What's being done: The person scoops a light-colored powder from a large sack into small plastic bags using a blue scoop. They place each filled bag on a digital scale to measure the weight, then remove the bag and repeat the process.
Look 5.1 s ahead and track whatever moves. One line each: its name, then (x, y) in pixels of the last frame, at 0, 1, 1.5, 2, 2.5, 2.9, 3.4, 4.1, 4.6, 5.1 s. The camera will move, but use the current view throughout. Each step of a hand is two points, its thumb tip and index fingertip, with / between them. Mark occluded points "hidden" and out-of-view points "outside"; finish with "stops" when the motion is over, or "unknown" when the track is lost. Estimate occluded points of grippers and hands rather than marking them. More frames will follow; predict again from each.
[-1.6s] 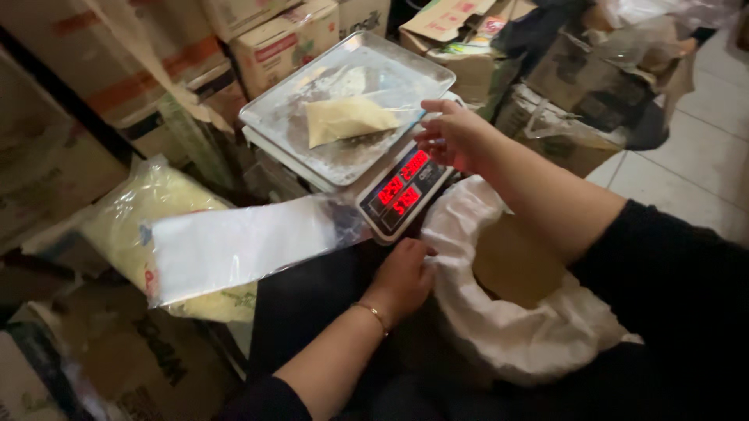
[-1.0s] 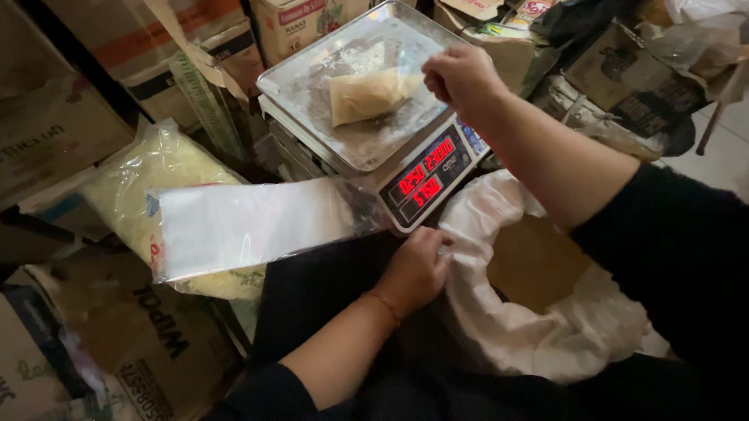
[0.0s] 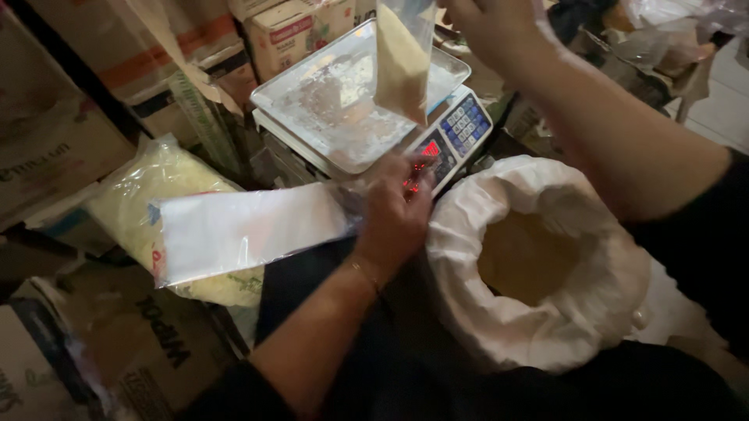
small plastic bag of pale powder: (403, 68) (500, 244) (506, 257) (520, 266) (518, 286) (509, 281) (519, 297) hidden hidden (534, 265)
left hand: (427, 175)/(427, 160) (512, 219)/(510, 208) (498, 230)/(493, 215) (554, 223)/(552, 215) (554, 282)/(554, 241) (548, 238)/(546, 245) (566, 215)/(556, 237) (544, 218)/(540, 220) (582, 248)/(581, 252) (604, 182)/(610, 171)
right hand: outside (551, 223)/(557, 218) (556, 243)/(566, 236) (543, 244)/(539, 219) (532, 251)/(529, 248) (570, 210)/(566, 211) (534, 266)/(508, 237) (498, 238)/(504, 228) (511, 239)/(495, 232) (572, 201)/(560, 195)

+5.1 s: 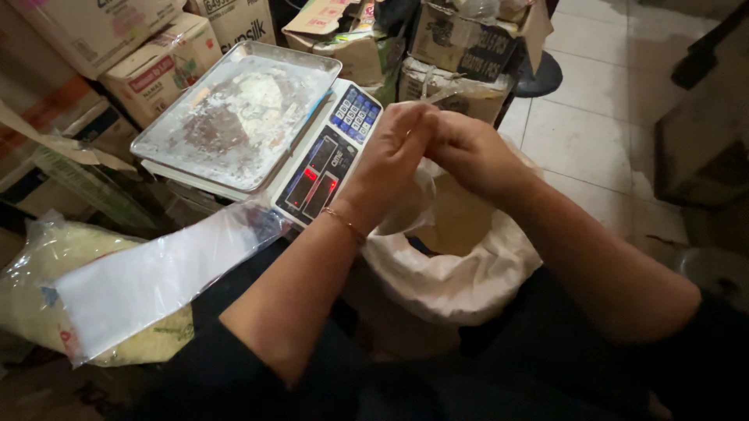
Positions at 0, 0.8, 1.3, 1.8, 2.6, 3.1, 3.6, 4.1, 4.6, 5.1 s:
small plastic bag of pale powder: (407, 208) (395, 201) (390, 206) (497, 91) (399, 208) (401, 228) (391, 232) (395, 236) (386, 219) (281, 114)
left hand: (433, 117)/(439, 107) (419, 149)/(418, 165) (405, 179)/(399, 171) (424, 85)/(427, 88) (388, 153)/(391, 156) (389, 180)/(389, 177) (390, 196)/(389, 195) (399, 209)/(391, 191) (386, 186)/(378, 174) (258, 70)/(244, 57)
right hand: (424, 143)/(418, 142) (439, 134)/(433, 106) (433, 159)/(435, 177) (417, 132)/(413, 142) (404, 161)/(395, 157) (397, 174)/(399, 171) (394, 197)/(398, 182) (401, 208)/(400, 204) (391, 185)/(395, 177) (273, 78)/(281, 73)

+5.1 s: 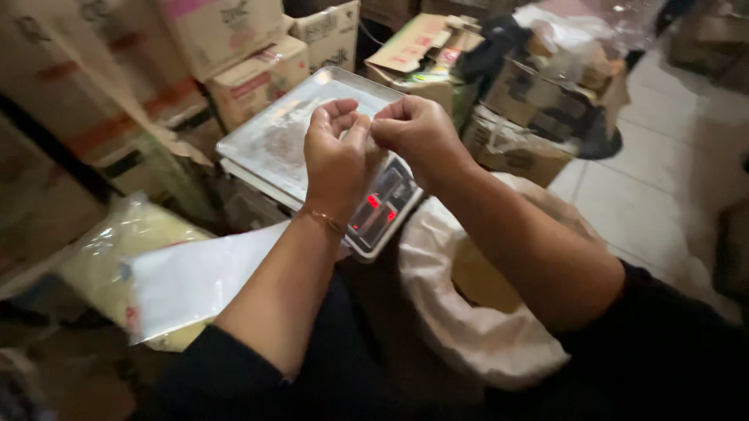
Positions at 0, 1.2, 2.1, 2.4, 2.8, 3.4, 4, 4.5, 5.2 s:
small plastic bag of pale powder: (372, 158) (328, 158) (334, 155) (351, 154) (429, 217) (656, 263) hidden hidden hidden
left hand: (363, 117)/(352, 104) (321, 126)/(332, 127) (331, 123)/(339, 134) (327, 108)/(345, 115) (408, 168)/(431, 167) (464, 263)/(467, 266) (439, 287)/(442, 281) (412, 288)/(419, 287) (405, 282)/(413, 285)
right hand: (374, 126)/(381, 122) (323, 114)/(333, 112) (332, 90)/(336, 108) (334, 68)/(335, 84) (446, 209)/(421, 209) (668, 254)/(652, 260) (656, 243)/(664, 239) (351, 227)/(341, 230) (321, 242)/(318, 245)

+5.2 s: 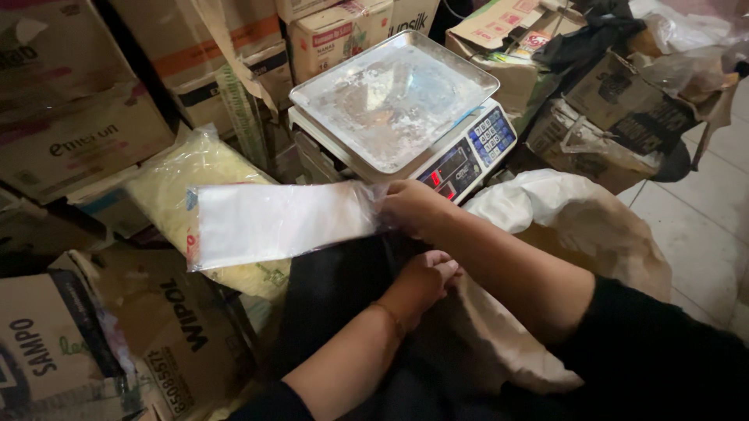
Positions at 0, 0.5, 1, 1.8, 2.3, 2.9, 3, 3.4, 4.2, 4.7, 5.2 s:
small clear plastic bag: hidden hidden hidden (379, 203) (378, 204) (474, 178) (487, 174) (509, 181) (510, 176) (524, 207) (556, 233)
left hand: (458, 263)/(465, 267) (456, 265)/(462, 265) (451, 263)/(461, 263) (443, 256)/(454, 255) (443, 253)/(451, 250) (409, 165)/(408, 161) (413, 168)/(407, 167) (451, 195)/(455, 197) (483, 207)/(473, 235) (494, 198)/(518, 171) (555, 217)/(539, 215)
right hand: (379, 206)/(375, 209) (367, 205)/(370, 208) (396, 199)/(399, 208) (403, 182)/(402, 195) (402, 189)/(405, 194) (528, 163)/(522, 168) (558, 156)/(552, 164) (561, 162)/(580, 138) (529, 196)/(539, 185) (560, 212)/(550, 194) (592, 231)/(593, 217)

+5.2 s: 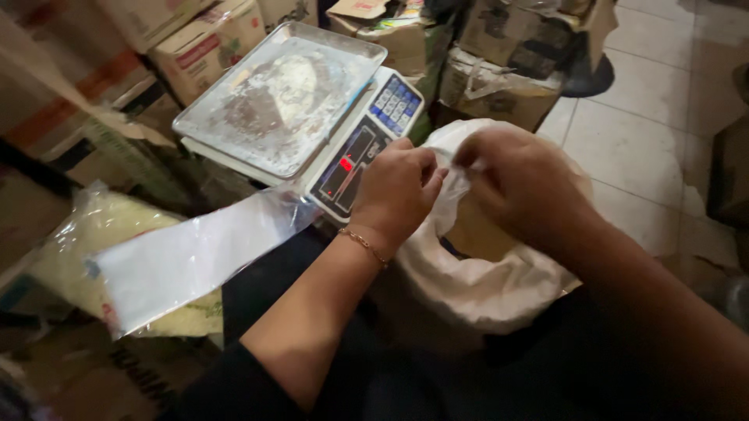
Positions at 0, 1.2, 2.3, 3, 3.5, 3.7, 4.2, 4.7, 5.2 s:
small clear plastic bag: (447, 187) (458, 215) (451, 222) (440, 226) (444, 210) (458, 209) (471, 207) (488, 218) (485, 228)
clear plastic scoop cup: hidden hidden hidden hidden hidden (466, 207) (540, 177) (559, 193) (557, 180)
left hand: (444, 171)/(430, 174) (426, 190)/(443, 196) (416, 208)/(432, 205) (407, 209)/(420, 208) (408, 196)/(419, 195) (410, 190)/(420, 190) (448, 179)/(450, 182) (490, 193)/(489, 184) (493, 198)/(499, 186)
right hand: (475, 176)/(473, 162) (480, 205)/(478, 191) (474, 229)/(467, 207) (404, 216)/(399, 193) (439, 220)/(431, 195) (479, 229)/(466, 198) (578, 200)/(563, 164) (584, 207)/(599, 170) (578, 185)/(593, 140)

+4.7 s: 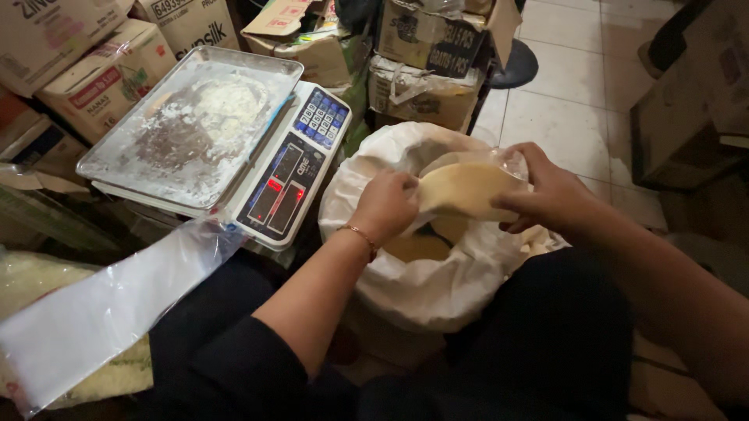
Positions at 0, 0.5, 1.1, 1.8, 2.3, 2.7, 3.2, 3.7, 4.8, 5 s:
small clear plastic bag: (417, 220) (412, 230) (411, 229) (401, 226) (412, 215) (432, 202) (436, 183) (414, 175) (184, 144) (193, 142)
clear plastic scoop cup: (470, 187) (463, 176) (443, 168) hidden hidden hidden hidden hidden hidden hidden
left hand: (414, 195)/(414, 186) (415, 200)/(420, 188) (405, 208)/(409, 189) (393, 208)/(399, 190) (402, 203)/(408, 183) (402, 168)/(397, 150) (441, 222)/(446, 185) (400, 232)/(407, 239) (360, 262)/(361, 254) (360, 262)/(362, 256)
right hand: (491, 199)/(504, 161) (479, 179)/(491, 134) (458, 175)/(462, 122) (426, 226)/(415, 216) (443, 228)/(418, 204) (449, 166)/(449, 178) (471, 120)/(464, 133) (426, 123)/(444, 141) (218, 99)/(223, 122) (237, 105)/(245, 131)

